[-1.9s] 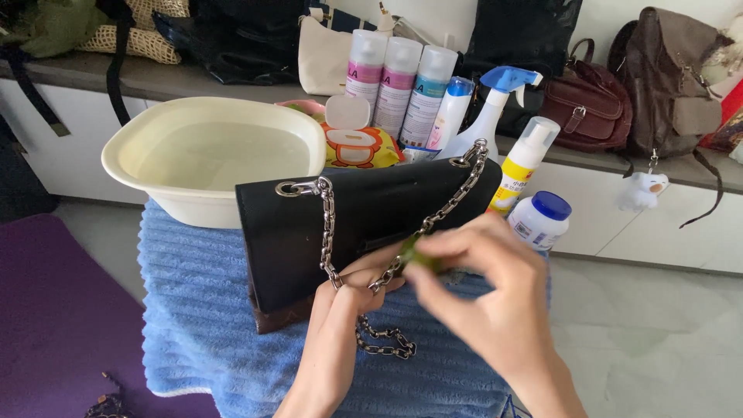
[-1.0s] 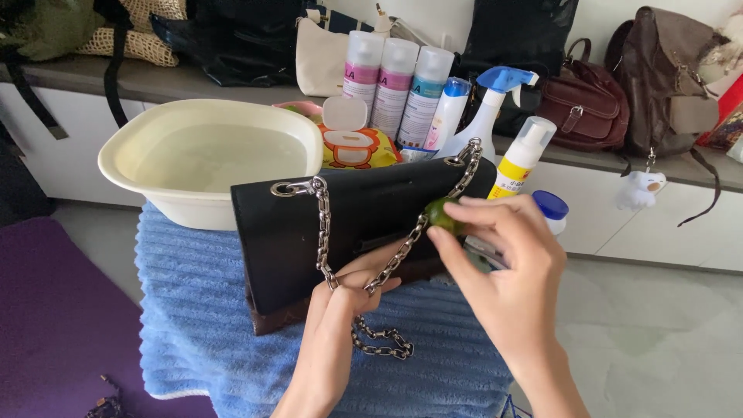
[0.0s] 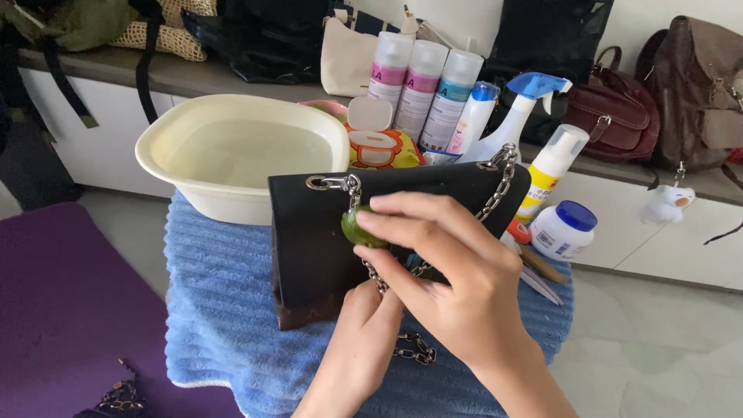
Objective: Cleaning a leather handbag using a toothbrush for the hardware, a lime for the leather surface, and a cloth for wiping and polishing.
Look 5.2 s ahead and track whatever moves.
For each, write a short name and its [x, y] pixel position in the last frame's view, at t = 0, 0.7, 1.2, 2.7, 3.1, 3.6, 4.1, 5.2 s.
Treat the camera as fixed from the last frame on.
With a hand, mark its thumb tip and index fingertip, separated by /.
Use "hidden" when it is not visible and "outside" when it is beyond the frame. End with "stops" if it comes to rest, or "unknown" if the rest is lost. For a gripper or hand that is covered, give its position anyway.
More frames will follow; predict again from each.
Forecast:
black leather handbag with chain strap: [389, 236] [389, 233] [392, 231] [385, 227] [379, 224] [378, 228] [379, 224] [374, 228]
green lime: [361, 226] [370, 244] [372, 259] [356, 201] [352, 293] [346, 215] [371, 270] [342, 170]
left hand: [405, 279]/[392, 309] [406, 281]/[436, 279] [406, 325]/[386, 324] [340, 156]/[309, 181] [336, 154]/[300, 181] [319, 150]/[301, 181] [317, 148]/[298, 182] [299, 147]/[292, 182]
right hand: [363, 240]/[362, 217] [367, 250]/[366, 233] [371, 266]/[370, 249] [352, 213]/[357, 191] [352, 307]/[354, 291] [342, 227]/[347, 208] [364, 285]/[361, 269] [342, 181]/[348, 155]

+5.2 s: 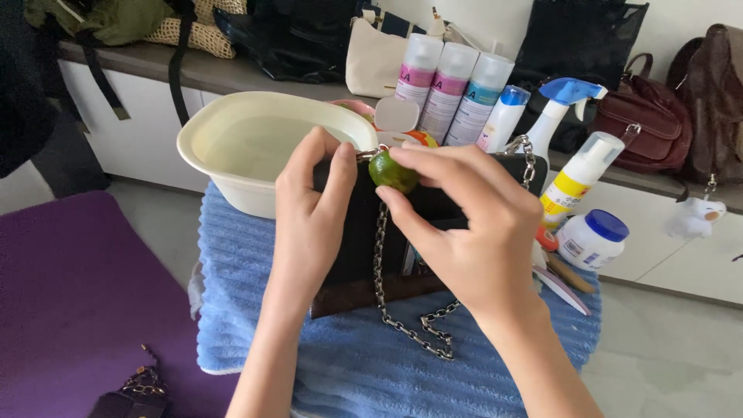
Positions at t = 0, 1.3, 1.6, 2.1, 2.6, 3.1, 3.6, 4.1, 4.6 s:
green lime: [392, 171] [367, 248] [386, 267] [373, 202] [357, 299] [384, 174] [378, 264] [405, 320] [427, 338]
left hand: [346, 147]/[337, 181] [339, 147]/[329, 182] [340, 149]/[331, 183] [337, 151]/[329, 183] [332, 150]/[332, 182] [329, 154]/[316, 151] [328, 162]/[305, 154] [332, 162]/[309, 154] [336, 164]/[311, 155]
right hand: [390, 182]/[400, 156] [365, 258]/[371, 239] [383, 277]/[388, 252] [368, 209]/[375, 186] [362, 310]/[355, 291] [379, 186]/[389, 161] [372, 279]/[373, 253] [401, 336]/[393, 310] [428, 359]/[415, 331]

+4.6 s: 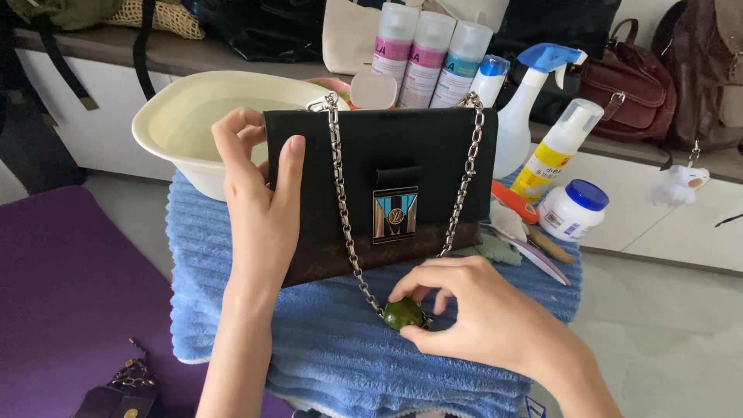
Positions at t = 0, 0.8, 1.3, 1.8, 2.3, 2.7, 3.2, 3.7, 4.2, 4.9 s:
black leather handbag with chain strap: [381, 189] [377, 189] [378, 192] [383, 200] [387, 201] [394, 201] [393, 203] [389, 204] [379, 208] [387, 201]
green lime: [403, 313] [461, 208] [479, 220] hidden hidden hidden hidden hidden hidden hidden
small pale green cloth: [493, 248] [493, 248] [493, 248] [493, 248] [493, 248] [494, 245] [590, 198] [269, 136] [325, 69] [301, 99]
left hand: [292, 136]/[266, 127] [291, 140]/[266, 129] [291, 140]/[265, 132] [306, 153]/[261, 141] [308, 153]/[270, 142] [304, 147]/[281, 140] [298, 143]/[283, 131] [294, 151]/[288, 137] [290, 150]/[288, 142] [282, 150]/[288, 138]
right hand: [403, 334]/[391, 307] [457, 223]/[463, 202] [477, 241]/[482, 218] [506, 209]/[498, 196] [489, 249]/[490, 256] [508, 230]/[500, 238] [654, 162]/[673, 157] [358, 214]/[366, 213] [445, 133]/[466, 103] [327, 164]/[363, 158]

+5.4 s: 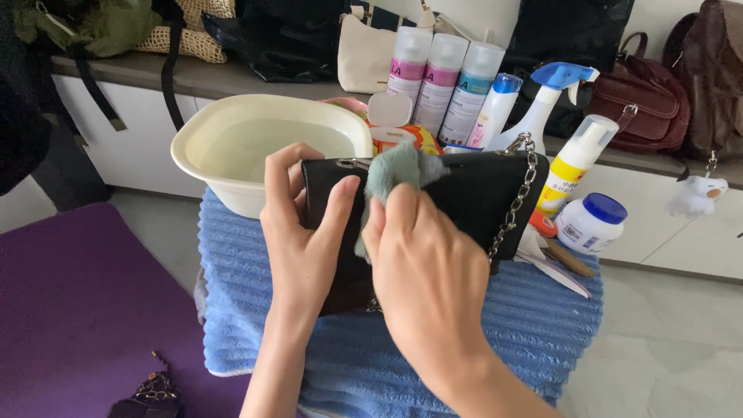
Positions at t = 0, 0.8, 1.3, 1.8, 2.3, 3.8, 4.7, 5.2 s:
small pale green cloth: [397, 176] [407, 286] [441, 318] [507, 324] [588, 312] [528, 132] [539, 200] [525, 238]
left hand: [349, 178]/[320, 165] [349, 171]/[321, 164] [350, 171]/[323, 161] [351, 172]/[325, 161] [347, 170]/[322, 161] [348, 181]/[315, 169] [365, 184]/[321, 164] [369, 183]/[322, 164]
right hand: [375, 196]/[400, 225] [386, 303]/[404, 311] [422, 348]/[440, 343] [487, 366]/[512, 355] [587, 346]/[597, 358] [539, 147]/[567, 157] [504, 227]/[532, 241] [478, 289]/[506, 299]

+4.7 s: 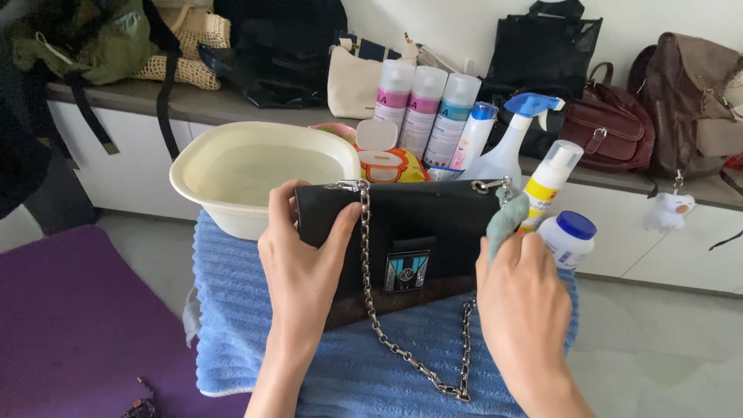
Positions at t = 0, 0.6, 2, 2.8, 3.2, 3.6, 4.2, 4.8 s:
small pale green cloth: [506, 221] [495, 254] [438, 344] [382, 325] [374, 241] [377, 206] [367, 232] [447, 380]
left hand: [353, 208]/[313, 190] [356, 207]/[314, 189] [350, 207]/[309, 192] [353, 210]/[313, 193] [352, 213]/[308, 195] [329, 208]/[311, 195] [346, 211]/[309, 195] [346, 204]/[315, 194]
right hand: [480, 245]/[506, 257] [460, 303]/[487, 313] [395, 364]/[438, 405] [382, 351]/[368, 333] [368, 263]/[402, 241] [363, 211]/[389, 197] [364, 224]/[389, 253] [437, 390]/[463, 404]

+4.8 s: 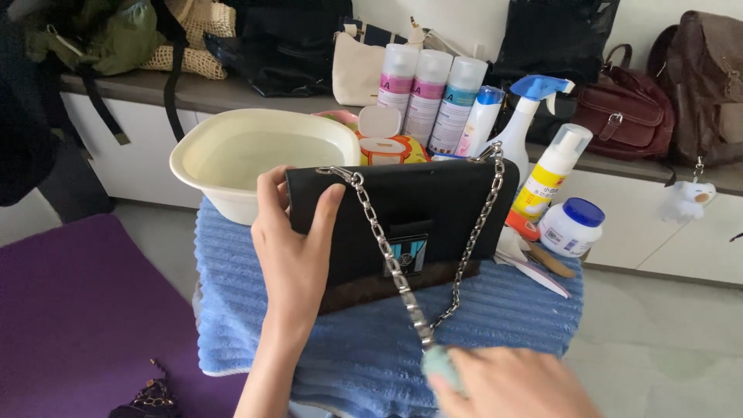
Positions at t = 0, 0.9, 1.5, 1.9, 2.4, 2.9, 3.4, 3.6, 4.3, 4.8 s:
small pale green cloth: [440, 366] [388, 176] [464, 198] [353, 181] [333, 290] [453, 276] [380, 291] [386, 294] [467, 268] [484, 258]
left hand: [334, 187]/[304, 177] [320, 195]/[300, 180] [303, 195]/[305, 183] [289, 190]/[302, 178] [286, 191]/[301, 180] [289, 196]/[304, 178] stops
right hand: [428, 374]/[456, 390] [393, 203]/[378, 161] [459, 195]/[458, 152] [375, 219]/[354, 169] [363, 320]/[322, 303] [493, 260]/[462, 276] [346, 287]/[371, 282] [368, 282]/[383, 286] [438, 250]/[454, 251] [458, 235]/[470, 239]

